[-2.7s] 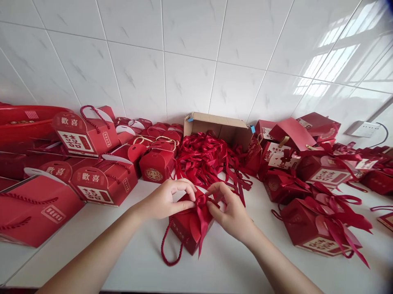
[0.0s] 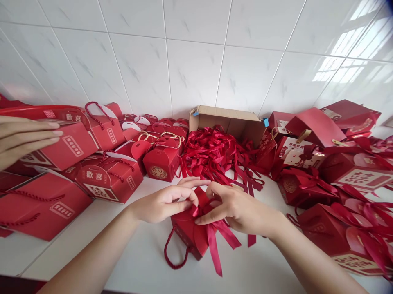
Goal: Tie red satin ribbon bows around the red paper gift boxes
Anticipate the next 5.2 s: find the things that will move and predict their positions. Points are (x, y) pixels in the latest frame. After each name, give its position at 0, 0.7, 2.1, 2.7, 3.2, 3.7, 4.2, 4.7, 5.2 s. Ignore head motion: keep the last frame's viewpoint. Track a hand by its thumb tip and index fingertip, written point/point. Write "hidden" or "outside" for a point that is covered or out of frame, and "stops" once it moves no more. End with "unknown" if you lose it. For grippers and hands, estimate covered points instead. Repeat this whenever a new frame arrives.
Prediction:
red satin ribbon: (206, 216) (207, 215) (208, 210) (210, 207) (211, 208) (212, 209) (212, 209) (207, 210) (205, 211)
left hand: (190, 205)/(192, 216) (200, 202)/(186, 203) (206, 199)/(183, 203) (207, 203)/(185, 206) (208, 204)/(184, 205) (208, 206)/(186, 208) (206, 206)/(185, 208) (206, 192)/(198, 208) (201, 197)/(189, 210)
right hand: (215, 212)/(195, 224) (219, 211)/(196, 224) (215, 193)/(221, 192) (216, 190)/(217, 188) (213, 188)/(223, 196) (214, 187)/(222, 194) (214, 185)/(221, 191) (220, 185)/(218, 184) (200, 214)/(202, 214)

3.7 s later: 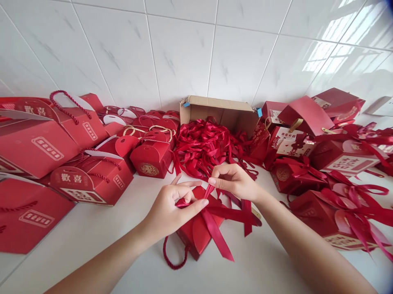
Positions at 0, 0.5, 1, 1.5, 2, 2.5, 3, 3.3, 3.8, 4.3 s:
small red gift box with cord handle: (198, 229) (198, 229) (195, 228) (192, 229) (192, 228) (192, 226) (254, 190) (333, 162) (318, 158) (343, 165)
red satin ribbon: (207, 206) (207, 206) (202, 207) (200, 208) (201, 208) (200, 209) (280, 166) (350, 141) (335, 141) (366, 146)
left hand: (203, 202)/(179, 207) (201, 203)/(178, 207) (200, 189)/(192, 205) (195, 194)/(182, 209) (193, 196)/(182, 209) (183, 170)/(186, 193) (179, 166)/(183, 177) (182, 167)/(185, 176) (185, 168)/(185, 178) (159, 157)/(141, 145)
right hand: (209, 182)/(217, 189) (208, 181)/(216, 186) (215, 181)/(213, 180) (195, 211)/(197, 211) (196, 213)/(201, 212) (206, 205)/(202, 203) (290, 167)/(289, 172) (340, 132)/(342, 135) (336, 134)/(342, 140) (261, 112)/(256, 110)

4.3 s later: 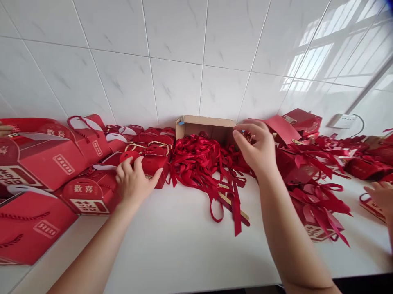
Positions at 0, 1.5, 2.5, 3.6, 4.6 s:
small red gift box with cord handle: (150, 169) (188, 204) (190, 210) stops
red satin ribbon: hidden (226, 194) (223, 210) (205, 198) (209, 207)
left hand: (160, 169)/(145, 159) (186, 199)/(189, 189) (189, 192)/(190, 195) (176, 199)/(180, 186) (172, 185)/(166, 192)
right hand: (236, 132)/(233, 130) (218, 167)/(230, 180) (195, 189)/(201, 198) (195, 177)/(202, 190) unknown

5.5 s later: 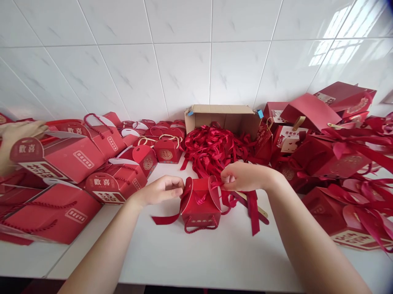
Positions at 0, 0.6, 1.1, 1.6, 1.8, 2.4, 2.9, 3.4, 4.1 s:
small red gift box with cord handle: (200, 206) (204, 206) (203, 208) (199, 220) (196, 228) (193, 242) (193, 244) (195, 252) (197, 238)
red satin ribbon: (203, 198) (184, 198) (200, 190) (198, 190) (194, 193) (192, 198) (194, 197) (195, 155) (193, 154)
left hand: (186, 196)/(178, 197) (167, 204)/(165, 201) (172, 209)/(175, 195) (121, 158)/(136, 152) (124, 144)/(139, 138) (168, 129)/(184, 123) (166, 127)/(184, 121) (206, 156)/(179, 149) (177, 149)/(179, 137)

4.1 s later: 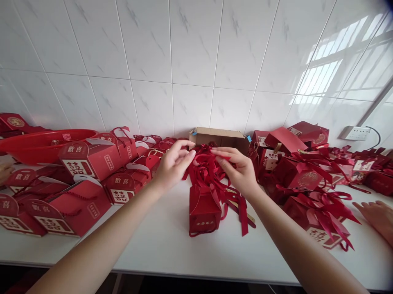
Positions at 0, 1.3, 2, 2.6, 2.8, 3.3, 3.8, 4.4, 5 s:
small red gift box with cord handle: (204, 212) (206, 213) (207, 214) (204, 217) (203, 216) (204, 216) (202, 218) (202, 219) (203, 222)
red satin ribbon: (204, 158) (204, 197) (208, 191) (207, 192) (204, 194) (198, 196) (204, 193) (200, 197) (203, 196)
left hand: (195, 154)/(196, 148) (202, 198)/(190, 205) (201, 193)/(198, 190) (203, 189)/(204, 188) (191, 193)/(188, 192) (197, 194)/(190, 208) (203, 191)/(200, 193) (198, 197)/(196, 199) (198, 194)/(196, 190)
right hand: (221, 158)/(211, 157) (217, 194)/(230, 204) (230, 187)/(226, 189) (207, 196)/(205, 198) (206, 195)/(207, 198) (205, 196)/(203, 197) (203, 195)/(203, 205) (202, 201)/(200, 198) (203, 195)/(200, 204)

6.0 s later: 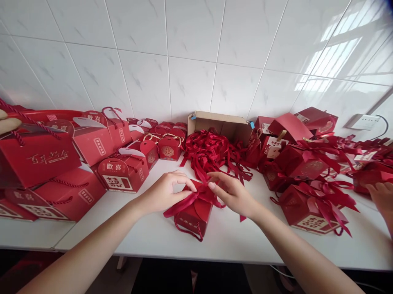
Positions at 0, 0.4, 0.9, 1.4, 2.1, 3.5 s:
red satin ribbon: (201, 189) (198, 191) (189, 201) (187, 202) (191, 203) (199, 197)
left hand: (192, 192)/(196, 194) (191, 190)/(194, 189) (188, 187)/(189, 190) (193, 196)/(186, 194) (199, 189)/(186, 193) (203, 195)/(186, 199)
right hand: (210, 188)/(206, 179) (209, 189)/(195, 182) (207, 198)/(187, 204) (209, 200)/(188, 209) (207, 200)/(192, 213) (218, 192)/(218, 195)

